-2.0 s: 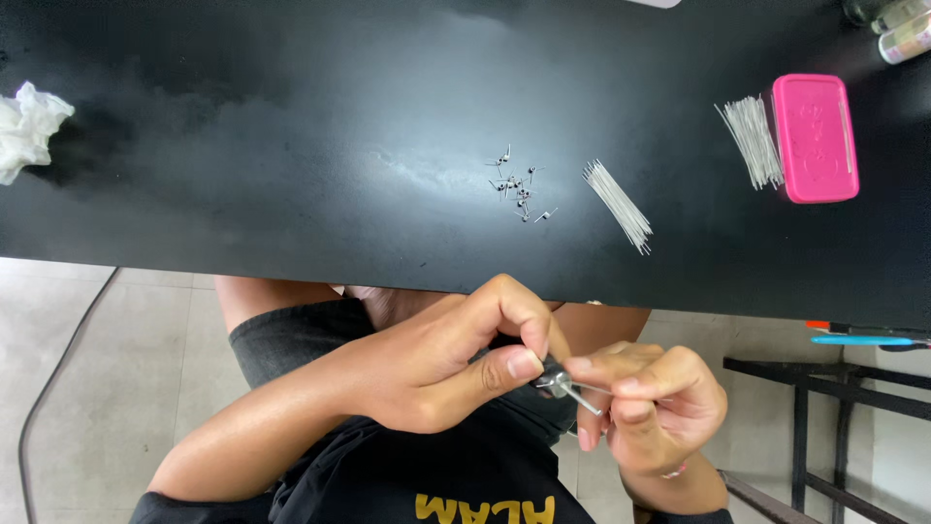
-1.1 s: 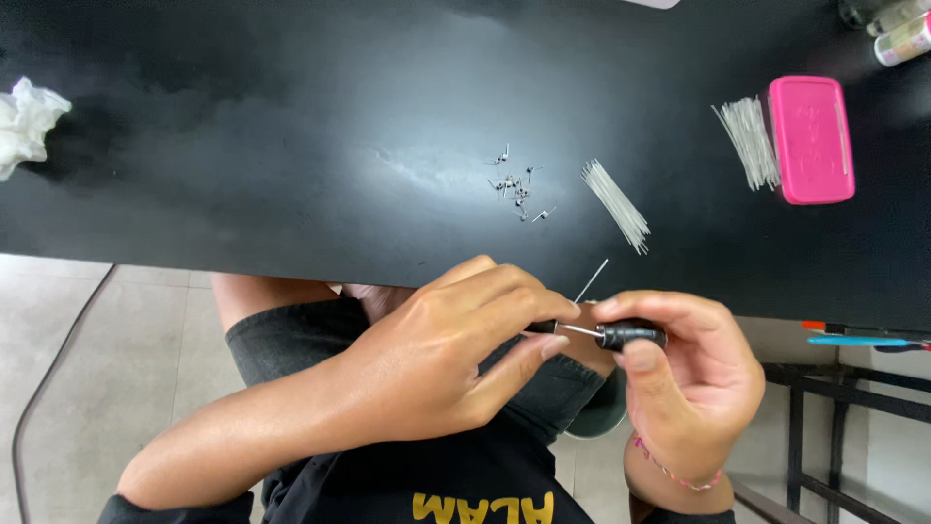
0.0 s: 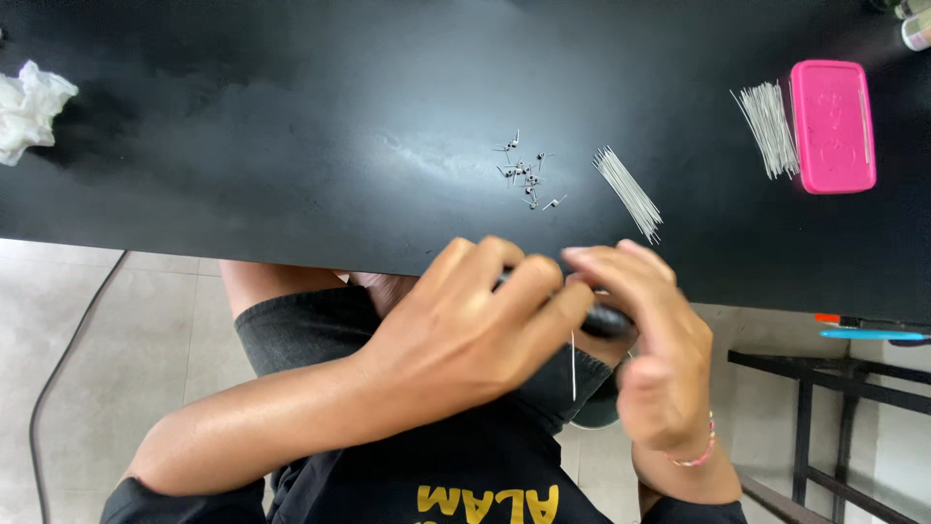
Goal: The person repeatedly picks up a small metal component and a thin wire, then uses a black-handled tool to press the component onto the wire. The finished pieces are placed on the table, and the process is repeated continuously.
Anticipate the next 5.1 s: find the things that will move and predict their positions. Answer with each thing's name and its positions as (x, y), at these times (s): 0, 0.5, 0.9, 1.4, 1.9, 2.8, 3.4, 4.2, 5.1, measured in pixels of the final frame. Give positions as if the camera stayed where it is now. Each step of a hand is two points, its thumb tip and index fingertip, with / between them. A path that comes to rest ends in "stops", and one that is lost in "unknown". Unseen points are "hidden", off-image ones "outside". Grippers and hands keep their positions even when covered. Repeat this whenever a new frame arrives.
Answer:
black-handled tool with metal rod: (521, 287) (532, 297) (541, 305) (538, 302) (514, 284) (531, 298) (534, 308) hidden (513, 306)
short black winding handle: (605, 320) (583, 313) (599, 343) (599, 338) (595, 334) (590, 331) (596, 348) (594, 323) (612, 332)
thin silver wire: (573, 364) (603, 286) (543, 377) hidden hidden hidden hidden hidden (585, 328)
left hand: (553, 289)/(564, 289) (554, 298)/(555, 298) (574, 293)/(569, 300) (566, 307)/(561, 308) (561, 300)/(531, 324) (546, 290)/(557, 300) (561, 295)/(545, 319) (548, 298)/(555, 294) (573, 348)/(582, 331)
right hand: (668, 375)/(558, 287) (578, 318)/(585, 320) (633, 289)/(592, 261) (622, 344)/(570, 259) (633, 304)/(635, 245) (567, 333)/(594, 301) (629, 318)/(600, 269) (568, 334)/(604, 311) (659, 280)/(567, 243)

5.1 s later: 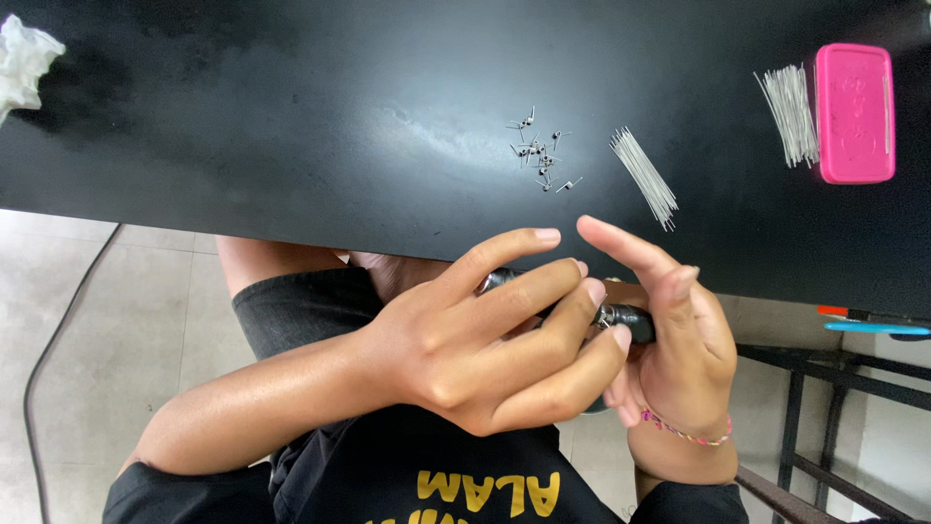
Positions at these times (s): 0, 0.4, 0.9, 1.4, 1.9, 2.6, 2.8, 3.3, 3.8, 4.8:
black-handled tool with metal rod: (532, 294) (526, 255) (515, 147) (569, 201) (586, 369) (591, 353) (576, 282) (567, 299) (578, 307) (556, 281)
short black winding handle: (628, 323) (698, 238) (674, 219) (661, 285) (642, 384) (643, 287) (643, 264) (657, 314) (629, 313) (621, 318)
thin silver wire: (604, 319) (557, 264) (548, 149) hidden hidden hidden hidden hidden hidden hidden
thin silver wire: hidden hidden hidden (622, 274) (631, 373) (617, 366) (628, 232) (621, 249) (610, 243) (634, 276)
left hand: (596, 341)/(604, 323) (549, 281)/(549, 239) (540, 176)/(498, 144) (581, 248)/(587, 254) (569, 341)/(572, 330) (588, 368)/(640, 372) (570, 290)/(612, 266) (581, 310)/(608, 288) (590, 323)/(614, 292) (596, 297)/(595, 286)
right hand: (682, 270)/(582, 229) (691, 261)/(726, 231) (665, 179)/(662, 190) (658, 291)/(643, 295) (696, 381)/(685, 364) (661, 372)/(655, 359) (660, 273)/(654, 258) (645, 318)/(655, 305) (612, 327)/(668, 292) (621, 332)/(634, 312)

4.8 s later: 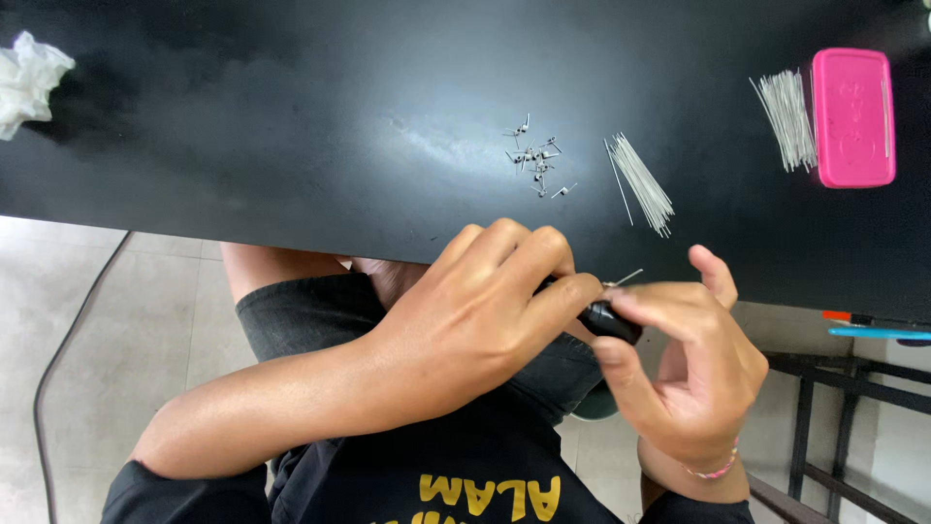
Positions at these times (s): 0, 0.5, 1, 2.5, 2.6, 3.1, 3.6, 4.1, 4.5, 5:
black-handled tool with metal rod: (545, 285) (551, 295) (551, 303) hidden (510, 265) (542, 298) (538, 287) (549, 301) (526, 284) (518, 277)
short black winding handle: (611, 322) (614, 339) (606, 344) (601, 324) (605, 326) (616, 338) (602, 319) (611, 346) (629, 331) (721, 278)
thin silver wire: (623, 279) (544, 376) hidden hidden hidden hidden (578, 320) (585, 314) (592, 309) (552, 287)
left hand: (584, 301)/(583, 290) (593, 291)/(577, 301) (557, 279)/(563, 306) (572, 296)/(557, 298) (571, 294)/(545, 311) (556, 283)/(554, 305) (540, 274)/(553, 293) (586, 301)/(583, 313) (582, 297)/(599, 297) (527, 298)/(546, 224)
right hand: (611, 335)/(624, 316) (655, 289)/(614, 252) (633, 335)/(579, 253) (574, 333)/(603, 346) (612, 317)/(608, 295) (594, 343)/(599, 284) (577, 332)/(601, 330) (649, 306)/(601, 268) (651, 303)/(596, 227) (709, 291)/(735, 258)

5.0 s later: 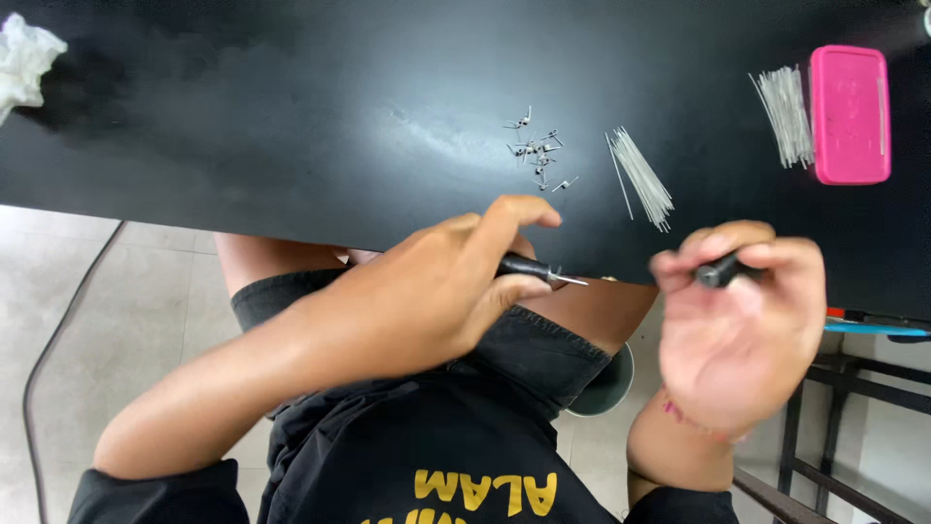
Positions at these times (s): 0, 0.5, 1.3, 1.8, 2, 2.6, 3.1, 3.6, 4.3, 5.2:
black-handled tool with metal rod: (524, 266) (513, 153) (522, 144) (568, 200) (557, 222) (589, 359) (587, 355) (573, 297) (587, 309) (556, 277)
short black winding handle: (724, 269) (674, 217) (681, 227) (681, 309) hidden hidden hidden (674, 304) (628, 312) (616, 321)
thin silver wire: (557, 277) (541, 152) hidden hidden hidden hidden hidden hidden hidden hidden
thin silver wire: (618, 176) (628, 173) (639, 170) (622, 275) (628, 265) (645, 381) (629, 383) (652, 246) (620, 238) (630, 277)
left hand: (532, 287)/(552, 214) (534, 181)/(497, 124) (555, 195)/(567, 158) (584, 248)/(586, 256) (571, 258)/(579, 235) (571, 336)/(573, 332) (592, 364)/(644, 375) (589, 316)/(616, 287) (592, 324)/(618, 305) (593, 298)/(588, 286)
right hand: (713, 281)/(738, 250) (659, 182)/(661, 192) (660, 176)/(658, 184) (635, 269)/(630, 283) (663, 301)/(640, 311) (669, 387)/(657, 375) (647, 386)/(641, 376) (692, 320)/(692, 289) (606, 327)/(649, 291) (611, 335)/(627, 310)

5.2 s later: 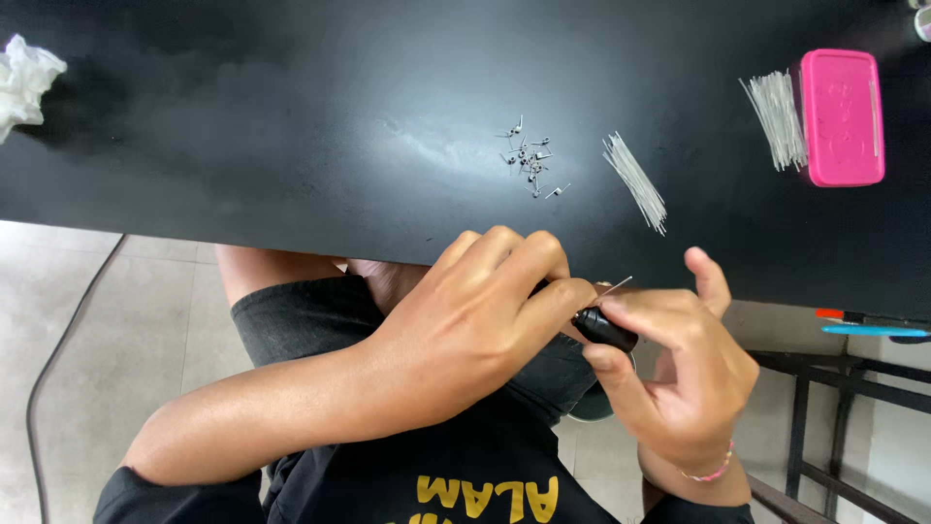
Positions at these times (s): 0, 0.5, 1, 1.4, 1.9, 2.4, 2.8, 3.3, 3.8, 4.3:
black-handled tool with metal rod: (544, 287) (545, 300) (546, 302) (543, 301) (539, 301) (540, 294) (518, 276) (540, 300) (534, 287) (543, 302)
short black winding handle: (605, 329) (609, 343) (606, 340) (594, 316) (609, 337) (606, 329) (601, 333) (598, 340) (586, 320) (607, 345)
thin silver wire: (614, 287) (600, 281) (586, 275) (575, 271) (596, 316) (619, 363) (605, 349) (588, 333) (572, 318) hidden
left hand: (580, 307)/(576, 295) (594, 289)/(545, 317) (584, 304)/(550, 323) (566, 295)/(548, 301) (554, 282)/(552, 303) (557, 293)/(578, 298) (564, 293)/(535, 325) (561, 282)/(575, 286) (548, 284)/(548, 302) (575, 301)/(566, 308)
right hand: (600, 344)/(617, 318) (644, 293)/(609, 252) (629, 338)/(581, 262) (581, 325)/(612, 301) (639, 316)/(601, 273) (601, 339)/(609, 278) (637, 304)/(637, 244) (590, 327)/(596, 254) (572, 325)/(583, 321) (648, 313)/(606, 263)

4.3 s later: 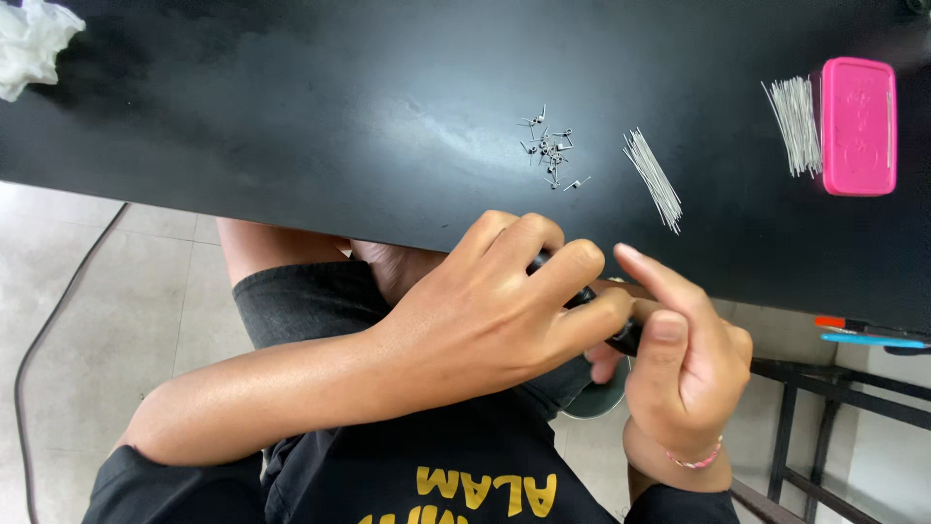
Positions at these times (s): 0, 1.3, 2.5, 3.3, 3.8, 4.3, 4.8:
black-handled tool with metal rod: (567, 290) hidden (600, 350) (601, 344) (586, 300) (588, 299) (558, 275)
short black winding handle: (626, 336) (684, 222) (645, 372) (665, 334) (678, 311) (638, 310) (617, 316)
thin silver wire: hidden hidden (636, 359) (621, 366) (647, 253) (625, 246) (584, 374)
left hand: (601, 290)/(592, 297) (540, 191)/(506, 127) (585, 318)/(580, 320) (594, 354)/(640, 360) (595, 313)/(626, 287) (599, 315)/(622, 296) (616, 294)/(622, 275)
right hand: (672, 306)/(628, 255) (657, 190)/(671, 186) (689, 366)/(681, 355) (643, 386)/(642, 380) (698, 326)/(694, 288) (629, 327)/(676, 295) (626, 262)/(626, 336)

